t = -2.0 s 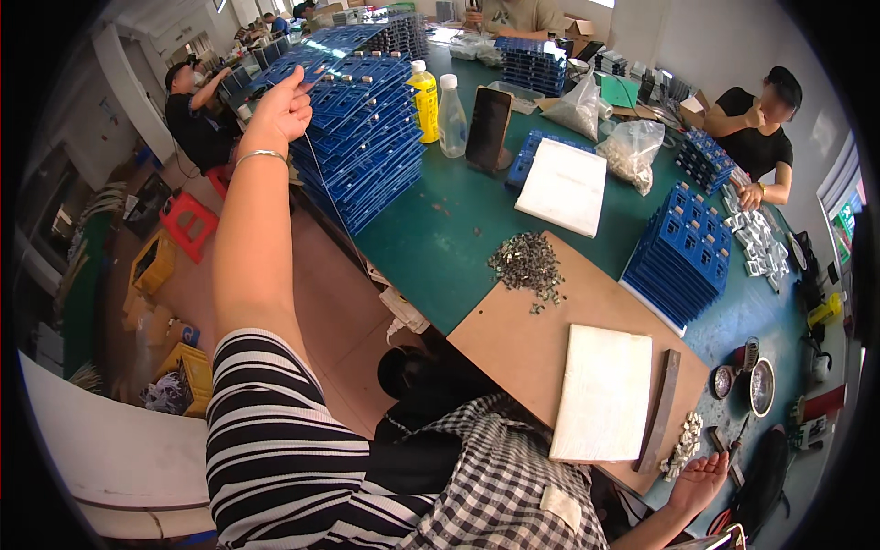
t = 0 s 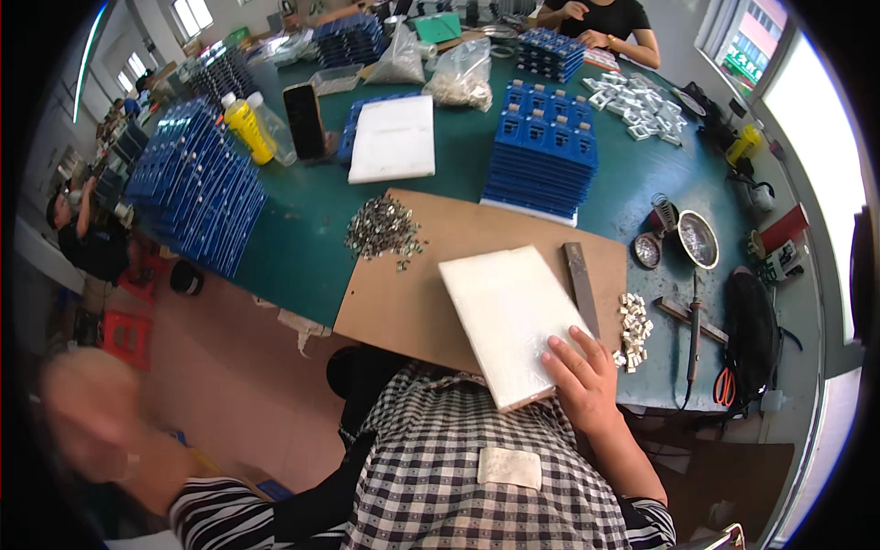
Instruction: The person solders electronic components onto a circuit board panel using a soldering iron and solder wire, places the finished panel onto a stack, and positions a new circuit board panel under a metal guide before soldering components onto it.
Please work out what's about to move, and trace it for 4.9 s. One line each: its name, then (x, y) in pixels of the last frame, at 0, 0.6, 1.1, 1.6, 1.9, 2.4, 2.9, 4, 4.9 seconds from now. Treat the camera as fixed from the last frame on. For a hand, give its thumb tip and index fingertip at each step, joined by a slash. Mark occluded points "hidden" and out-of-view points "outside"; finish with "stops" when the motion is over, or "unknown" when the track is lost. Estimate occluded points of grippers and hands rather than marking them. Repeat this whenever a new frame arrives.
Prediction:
blue circuit board panel: (546, 120) (546, 120) (546, 120) (546, 120) (549, 127) (458, 185) (370, 345) (510, 362) (481, 326)
white foam pad with cardboard backing: (513, 324) (565, 62) (548, 98) (548, 103) (548, 91) (467, 96) (409, 243) (540, 347) (501, 314)
left hand: (74, 436)/(123, 439) (492, 48)/(498, 62) (502, 83)/(495, 93) (499, 92)/(493, 101) (491, 78)/(491, 90) (383, 119)/(424, 108) (364, 264)/(403, 228) (530, 370)/(567, 337) (509, 366)/(538, 353)
right hand: (556, 375)/(545, 355) (636, 90)/(623, 92) (595, 112)/(592, 124) (588, 115)/(589, 124) (593, 102)/(594, 107) (545, 120)/(549, 119) (494, 270)/(513, 258) (573, 359)/(551, 306) (559, 326)/(542, 294)

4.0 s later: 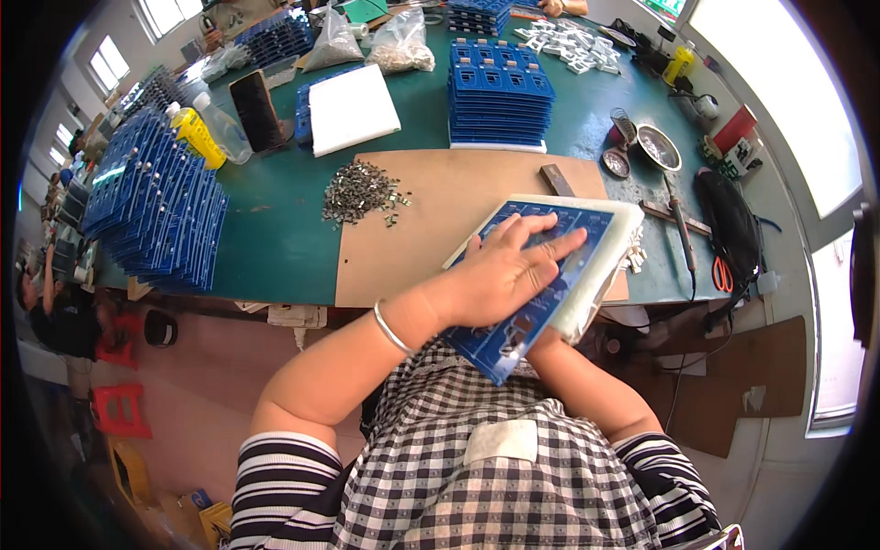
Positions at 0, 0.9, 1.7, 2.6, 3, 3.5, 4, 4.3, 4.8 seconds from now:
blue circuit board panel: (529, 282) (485, 261) stops
white foam pad with cardboard backing: (550, 264) (499, 248) stops
long flat brown metal bar: (558, 183) (558, 183) (558, 183) (521, 213) (518, 216) (505, 231) stops
gray and red soldering iron: (679, 224) (679, 224) (679, 224) (679, 224) (679, 224) (679, 224) (675, 223) (662, 217) (556, 235)
thin silver solder wire: hidden hidden hidden hidden hidden hidden (441, 262) (473, 281) (527, 312)
left hand: (557, 276)/(578, 240) (522, 296)/(546, 276) (513, 292)/(520, 263) (511, 290)/(517, 263) (507, 287)/(512, 264) (481, 283)/(491, 267) (443, 263)/(440, 259) (477, 292)/(483, 298) (514, 320)/(515, 305)
right hand: (581, 272)/(543, 231) (559, 243)/(536, 215) (549, 269)/(503, 216) (525, 251)/(518, 222) (516, 255)/(512, 222) (501, 255)/(494, 225) (693, 247)/(681, 235) (685, 259)/(682, 246) (532, 310)/(551, 291)

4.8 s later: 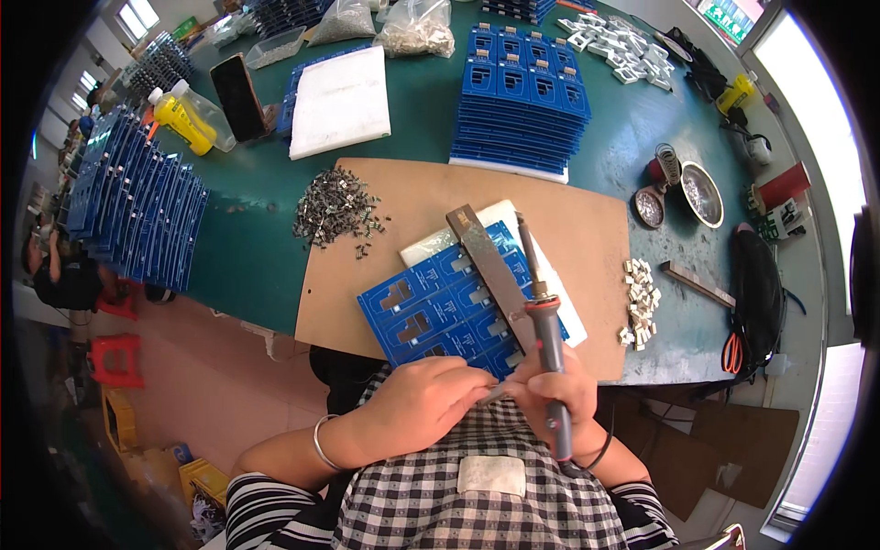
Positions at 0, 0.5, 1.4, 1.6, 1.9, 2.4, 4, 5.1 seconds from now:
gray and red soldering iron: (546, 323) (579, 288) (524, 323) (523, 323) (521, 317) (515, 307) (521, 327) (536, 347)
thin silver solder wire: (495, 393) (398, 298) (427, 298) (427, 298) (427, 294) (427, 283) (432, 297) (445, 316)
left hand: (479, 398)/(483, 382) (380, 312)/(374, 307) (402, 318)/(394, 325) (405, 316)/(397, 323) (406, 310)/(398, 316) (410, 299)/(402, 303) (417, 313)/(414, 308) (429, 328)/(428, 324)
right hand: (499, 394)/(524, 385) (584, 343)/(607, 293) (525, 340)/(536, 319) (525, 339)/(537, 321) (519, 339)/(531, 316) (516, 332)/(526, 307) (522, 353)/(533, 325) (538, 370)/(550, 346)

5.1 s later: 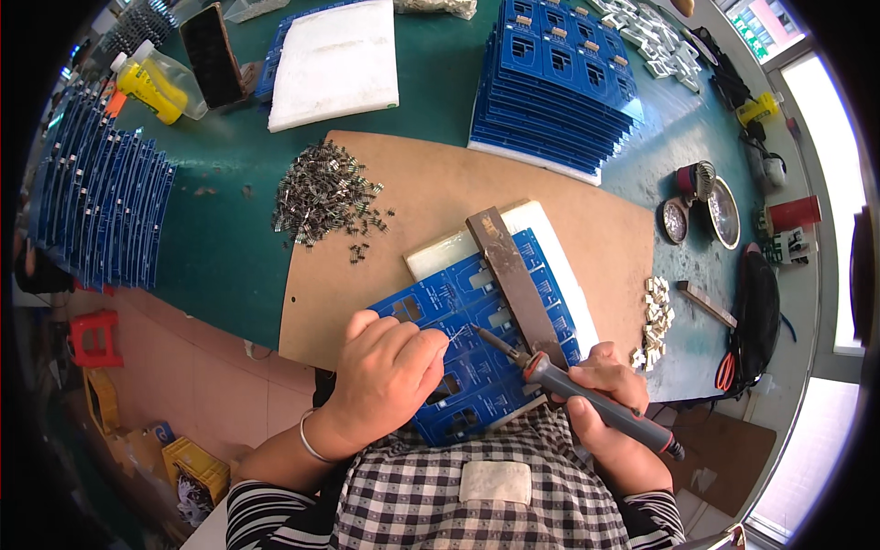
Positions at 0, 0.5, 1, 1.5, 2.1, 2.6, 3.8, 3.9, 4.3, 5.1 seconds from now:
gray and red soldering iron: (561, 382) (554, 382) (554, 386) (560, 380) (564, 386) (555, 395) (555, 399) (555, 400) (567, 377) (593, 412)
thin silver solder wire: (457, 334) (460, 334) (464, 337) (456, 331) (453, 343) (463, 347) (465, 346) (466, 347) (492, 391) (440, 380)
left hand: (436, 346)/(437, 345) (440, 346)/(444, 343) (449, 352)/(452, 347) (440, 346)/(445, 339) (434, 350)/(439, 345) (436, 357)/(445, 356) (445, 358)/(454, 350) (445, 359)/(456, 351) (464, 392)/(475, 388) (402, 398)/(400, 397)
right hand: (557, 402)/(572, 377) (551, 400)/(567, 377) (550, 406)/(567, 381) (558, 404)/(571, 379) (563, 408)/(574, 384) (552, 414)/(565, 390) (550, 418)/(565, 394) (552, 418)/(566, 394) (537, 440)/(557, 413) (605, 444)/(606, 405)

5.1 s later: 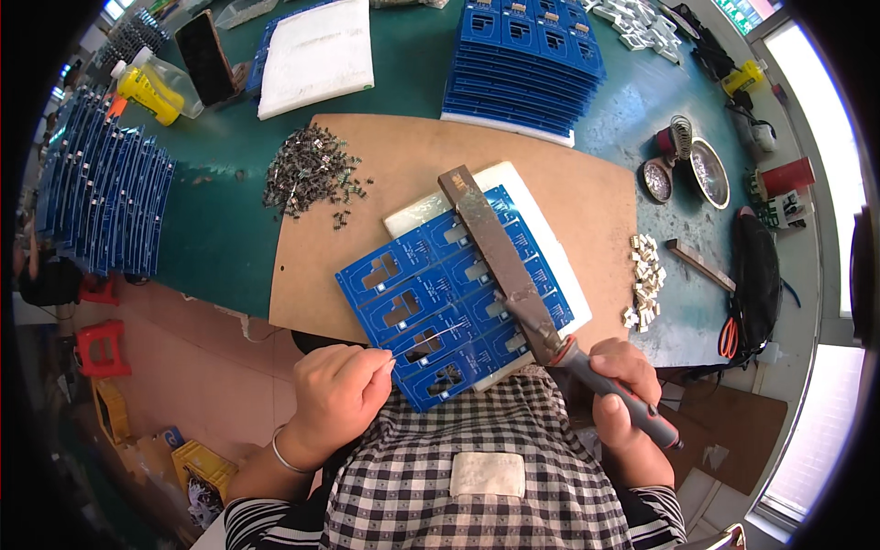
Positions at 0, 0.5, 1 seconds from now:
gray and red soldering iron: (582, 366) (559, 361) (559, 360)
right hand: (597, 401)/(595, 359) (575, 373)/(564, 351) (577, 368)/(565, 350)

